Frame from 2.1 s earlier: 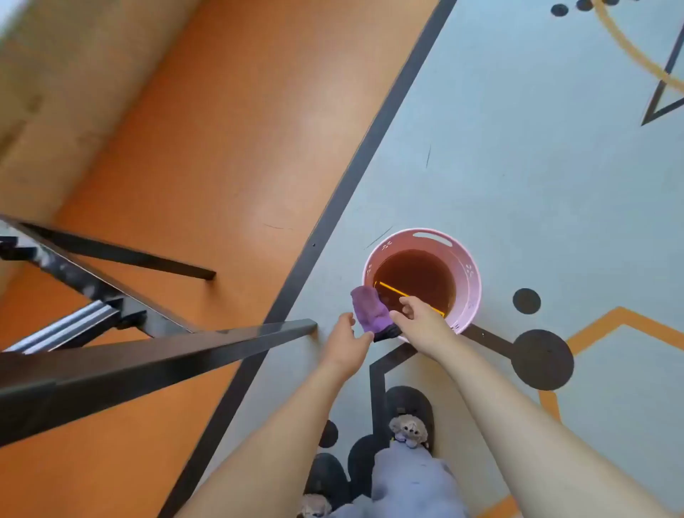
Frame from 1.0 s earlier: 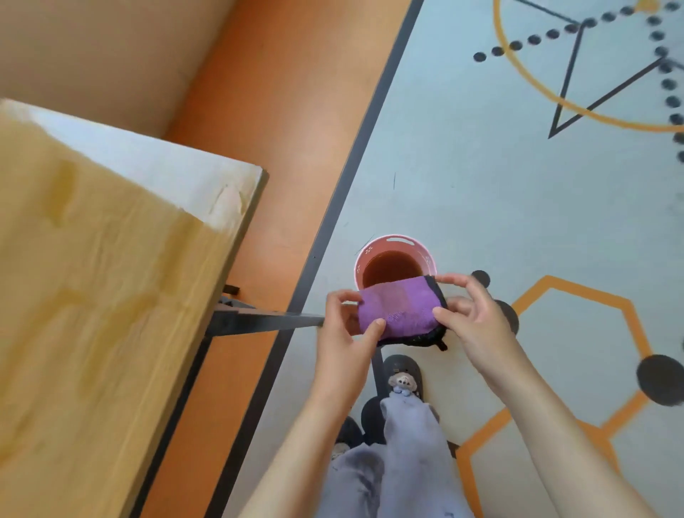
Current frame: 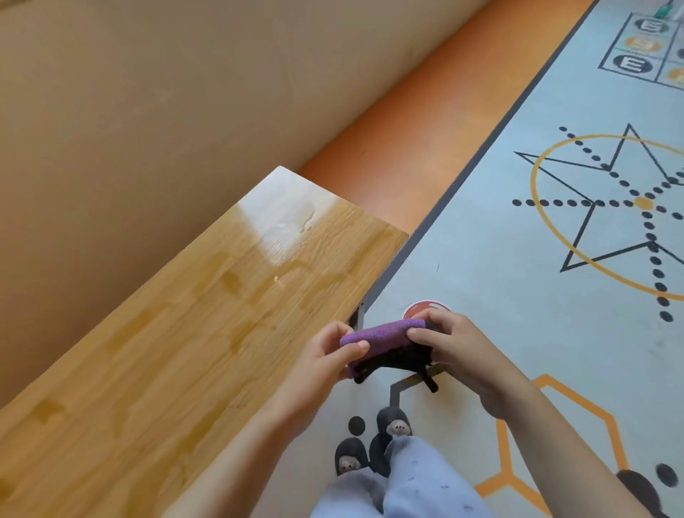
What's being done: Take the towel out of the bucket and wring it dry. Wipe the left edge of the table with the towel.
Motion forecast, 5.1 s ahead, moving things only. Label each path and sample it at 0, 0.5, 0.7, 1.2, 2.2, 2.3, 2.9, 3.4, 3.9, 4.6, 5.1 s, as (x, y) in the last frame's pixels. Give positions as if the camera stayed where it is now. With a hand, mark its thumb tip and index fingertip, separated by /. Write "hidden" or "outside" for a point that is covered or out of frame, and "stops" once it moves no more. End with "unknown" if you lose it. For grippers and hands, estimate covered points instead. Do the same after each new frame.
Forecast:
purple towel with black trim: (387, 345) (339, 388) (304, 395) (229, 462) outside outside outside outside outside outside outside
left hand: (368, 346)/(359, 351) (334, 392)/(321, 393) (301, 396)/(292, 405) (258, 443)/(220, 454) outside outside outside outside outside outside outside
right hand: (407, 334)/(403, 338) (344, 379)/(356, 363) (308, 385)/(314, 373) (247, 432)/(227, 440) outside outside outside outside outside outside outside

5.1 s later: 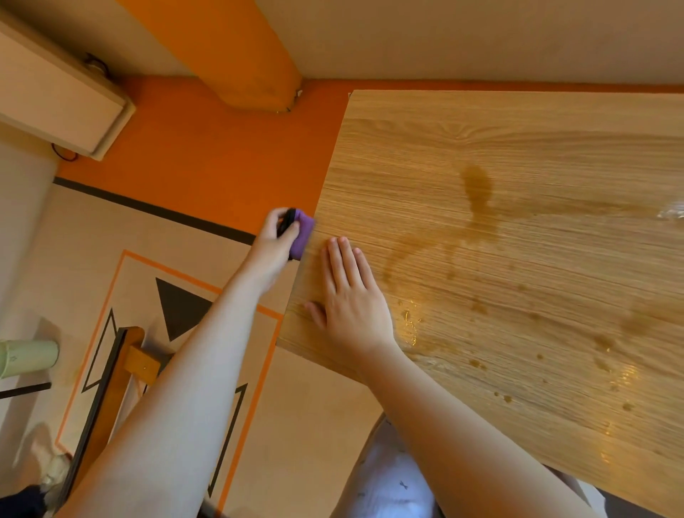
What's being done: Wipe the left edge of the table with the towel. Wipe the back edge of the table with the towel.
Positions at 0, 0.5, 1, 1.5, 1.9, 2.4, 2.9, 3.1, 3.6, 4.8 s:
purple towel with black trim: (298, 233) (282, 284) (320, 169) (311, 195) (340, 104) (332, 127) (388, 101) (410, 130) (422, 124) (395, 75)
left hand: (296, 223)/(296, 211) (281, 274)/(282, 263) (317, 157)/(316, 149) (310, 183)/(311, 174) (340, 92)/(337, 86) (331, 113)/(328, 106) (383, 92)/(369, 74) (408, 128)/(389, 122) (372, 140)/(382, 129) (367, 172)/(356, 160)
right hand: (308, 297)/(330, 247) (316, 298)/(331, 249) (462, 146)/(477, 97) (530, 100)/(546, 98) (531, 100)/(546, 102) (530, 100)/(543, 104) (533, 102)/(544, 70) (468, 122)/(458, 88) (417, 133)/(433, 110) (388, 80)/(390, 79)

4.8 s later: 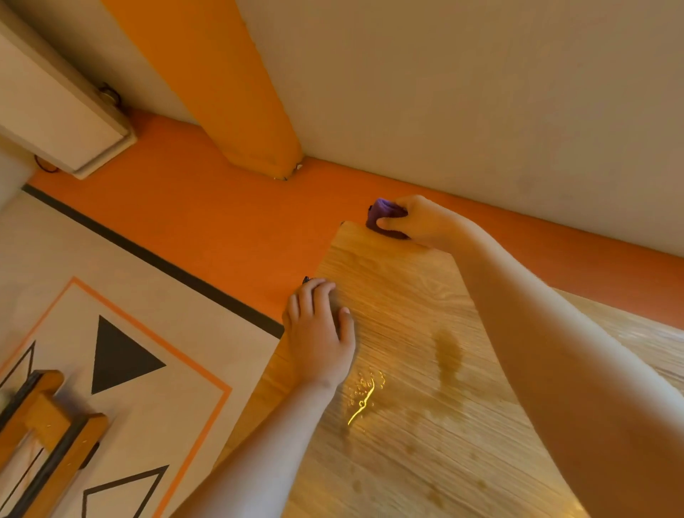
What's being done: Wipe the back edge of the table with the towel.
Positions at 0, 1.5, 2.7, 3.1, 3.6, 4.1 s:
purple towel with black trim: (386, 218) (483, 248) outside (573, 275) outside outside
left hand: (343, 308)/(335, 290) (341, 306)/(333, 288) (349, 305)/(333, 289) (349, 305)/(332, 290) (656, 321)/(629, 274) (673, 320)/(637, 326)
right hand: (378, 223)/(380, 218) (473, 253)/(478, 255) outside (561, 282)/(565, 279) outside outside

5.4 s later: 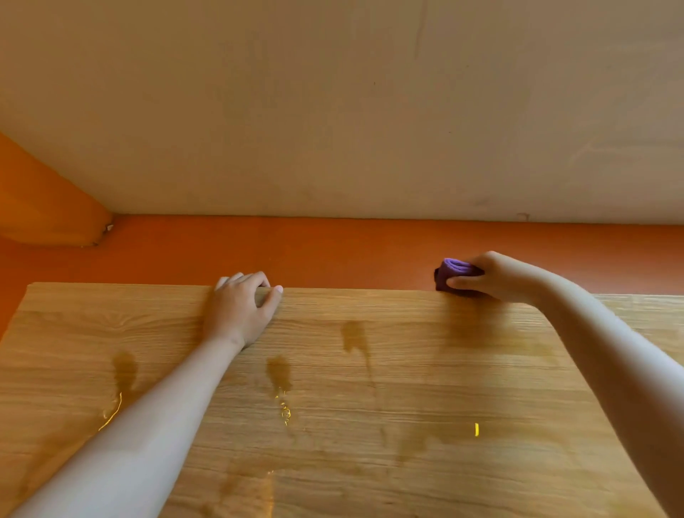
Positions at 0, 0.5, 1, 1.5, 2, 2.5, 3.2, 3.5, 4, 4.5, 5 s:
purple towel with black trim: (457, 277) (353, 276) (505, 281) (510, 279) (594, 278) (594, 277) (592, 279) outside (637, 284) outside outside
left hand: (279, 286)/(268, 299) (278, 286)/(266, 301) (282, 284)/(275, 292) (467, 274)/(446, 290) (464, 272)/(451, 292) (461, 272)/(444, 292) (488, 286)/(451, 294) (490, 285)/(451, 292) (518, 284)/(487, 291) (677, 295)/(624, 300) (674, 296)/(624, 298)
right hand: (446, 284)/(460, 291) (343, 282)/(356, 284) (492, 289)/(498, 287) (503, 285)/(513, 289) (584, 283)/(589, 288) (582, 285)/(594, 289) (586, 285)/(589, 288) outside (625, 289)/(642, 295) outside outside

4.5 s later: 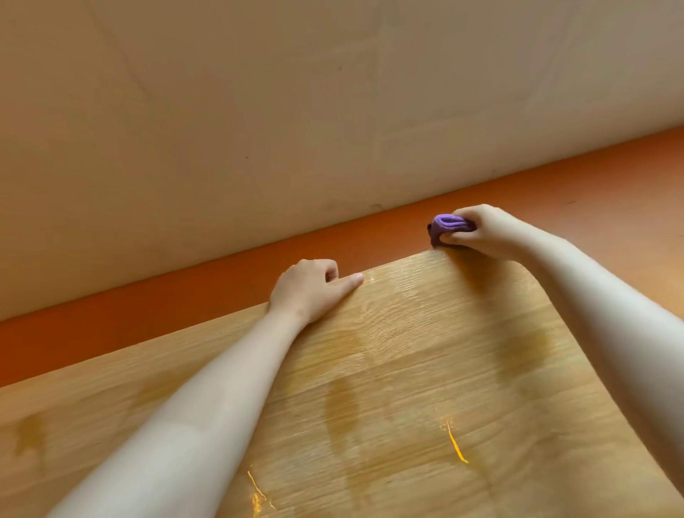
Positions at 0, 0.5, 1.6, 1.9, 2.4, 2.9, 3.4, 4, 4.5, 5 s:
purple towel with black trim: (450, 231) (382, 251) (597, 306) (542, 237) (603, 315) (595, 307) outside outside outside outside
left hand: (360, 273)/(331, 291) (360, 274)/(328, 288) (363, 272)/(334, 288) (364, 273)/(333, 289) (366, 273)/(332, 290) (362, 271)/(332, 293) (364, 272)/(334, 297) (363, 275)/(335, 297) (362, 273)/(333, 296) (366, 289)/(352, 280)
right hand: (441, 239)/(452, 241) (377, 261)/(393, 261) (584, 303)/(573, 305) (531, 236)/(526, 241) (590, 313)/(579, 313) (581, 305)/(571, 304) outside outside outside outside

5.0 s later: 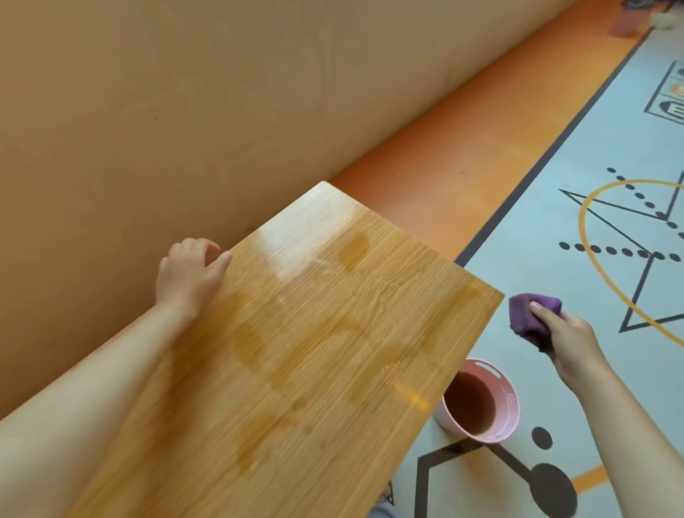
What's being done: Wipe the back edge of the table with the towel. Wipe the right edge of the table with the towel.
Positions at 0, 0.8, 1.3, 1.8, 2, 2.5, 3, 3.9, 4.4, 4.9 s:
purple towel with black trim: (533, 318) (467, 383) (487, 351) (514, 300) (501, 328) (453, 412) outside outside outside outside
left hand: (229, 252)/(219, 255) (324, 498)/(319, 475) (329, 497)/(320, 468) (327, 496)/(320, 467) (328, 499)/(322, 472) (328, 496)/(324, 471) (326, 492)/(322, 473) outside outside outside
right hand: (531, 307)/(525, 307) (465, 372)/(467, 386) (484, 342)/(487, 355) (508, 289)/(521, 296) (492, 320)/(505, 329) (444, 400)/(454, 405) (374, 515)/outside outside outside outside

